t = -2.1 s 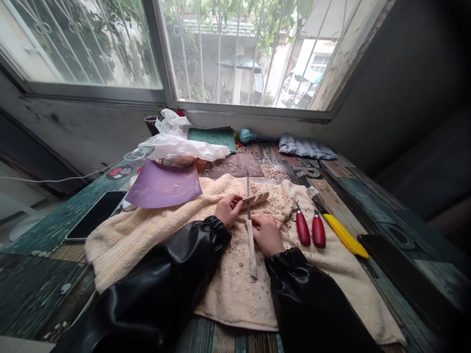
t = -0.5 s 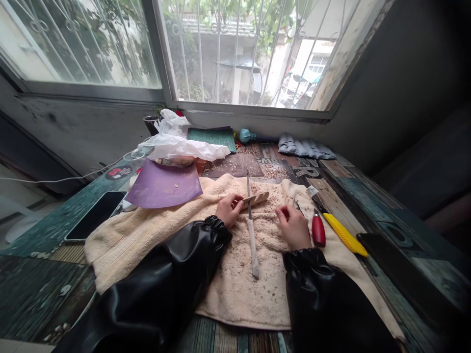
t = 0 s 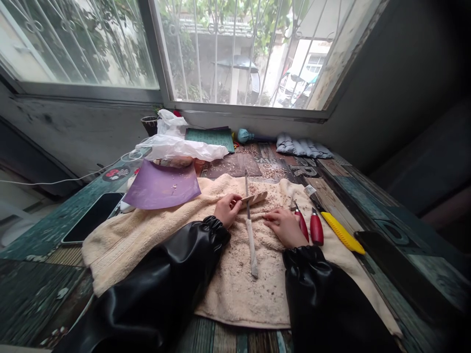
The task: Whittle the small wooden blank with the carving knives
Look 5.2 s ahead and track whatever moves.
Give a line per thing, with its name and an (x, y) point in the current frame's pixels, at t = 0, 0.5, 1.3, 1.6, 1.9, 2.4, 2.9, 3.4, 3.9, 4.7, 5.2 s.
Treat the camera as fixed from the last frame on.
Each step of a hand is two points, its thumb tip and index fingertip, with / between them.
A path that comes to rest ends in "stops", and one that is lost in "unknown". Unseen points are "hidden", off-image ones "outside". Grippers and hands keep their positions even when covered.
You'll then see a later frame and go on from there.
right hand: (266, 220)/(264, 220) (271, 218)/(272, 223) (271, 218)/(271, 221) (284, 208)/(280, 203) (270, 224)/(271, 225) (280, 210)/(280, 207) (269, 215)/(269, 217) (262, 221)/(263, 221) (262, 220)/(263, 224) (254, 223)/(256, 223) (264, 215)/(267, 219)

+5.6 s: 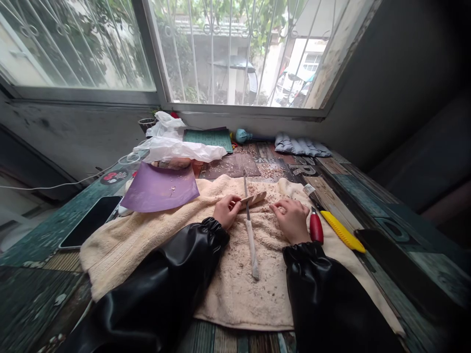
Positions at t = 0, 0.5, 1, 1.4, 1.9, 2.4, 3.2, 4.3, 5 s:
right hand: (273, 205)/(274, 206) (251, 222)/(251, 223) (266, 210)/(266, 213) (255, 219)/(254, 220) (262, 214)/(265, 218) (261, 227)/(264, 228) (257, 217)/(257, 217) (273, 212)/(271, 217) (249, 230)/(252, 219)

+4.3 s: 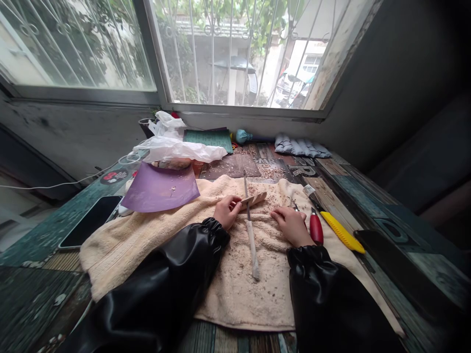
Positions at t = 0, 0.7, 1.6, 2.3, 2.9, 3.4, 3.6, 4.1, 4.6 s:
thin metal file with white wrapped handle: (249, 224) (250, 223) (258, 220) (264, 221) (261, 221) (263, 228) (256, 219) (268, 237) (264, 234)
small wooden blank: (254, 199) (254, 200) (254, 200) (255, 202) (255, 202) (257, 209) (257, 212) (251, 203) (255, 206)
left hand: (242, 204)/(242, 203) (242, 205)/(242, 203) (244, 207)/(244, 203) (246, 210)/(247, 206) (246, 208)/(246, 207) (249, 216)/(248, 216) (248, 217)/(248, 217) (243, 211)/(241, 211) (244, 213)/(241, 213)
right hand: (273, 213)/(271, 217) (250, 231)/(252, 220) (262, 227)/(263, 232) (270, 227)/(268, 232) (263, 224)/(261, 232) (268, 231)/(266, 240) (262, 224)/(260, 232) (271, 240)/(267, 249) (264, 235)/(261, 243)

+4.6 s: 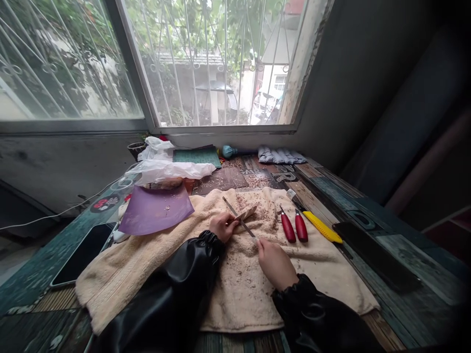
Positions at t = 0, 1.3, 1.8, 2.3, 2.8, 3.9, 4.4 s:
thin metal file with white wrapped handle: (257, 240) (245, 228) (253, 240) (254, 239) (248, 232) stops
right hand: (256, 241)/(255, 249) (251, 233)/(249, 240) (255, 242)/(254, 251) (255, 241)/(254, 249) (253, 237)/(251, 245) stops

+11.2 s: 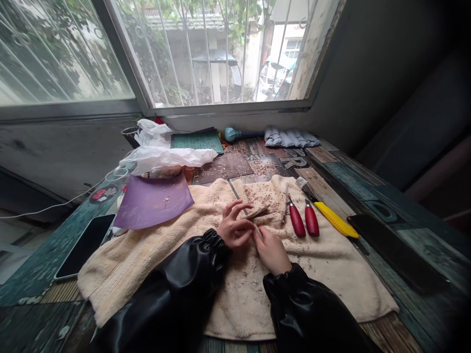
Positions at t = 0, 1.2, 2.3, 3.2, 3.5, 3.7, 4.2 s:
left hand: (249, 232)/(254, 230) (251, 233)/(255, 231) (251, 236)/(255, 232) (247, 222)/(253, 215) (246, 222)/(254, 213) (245, 221)/(252, 214) (247, 221)/(251, 216)

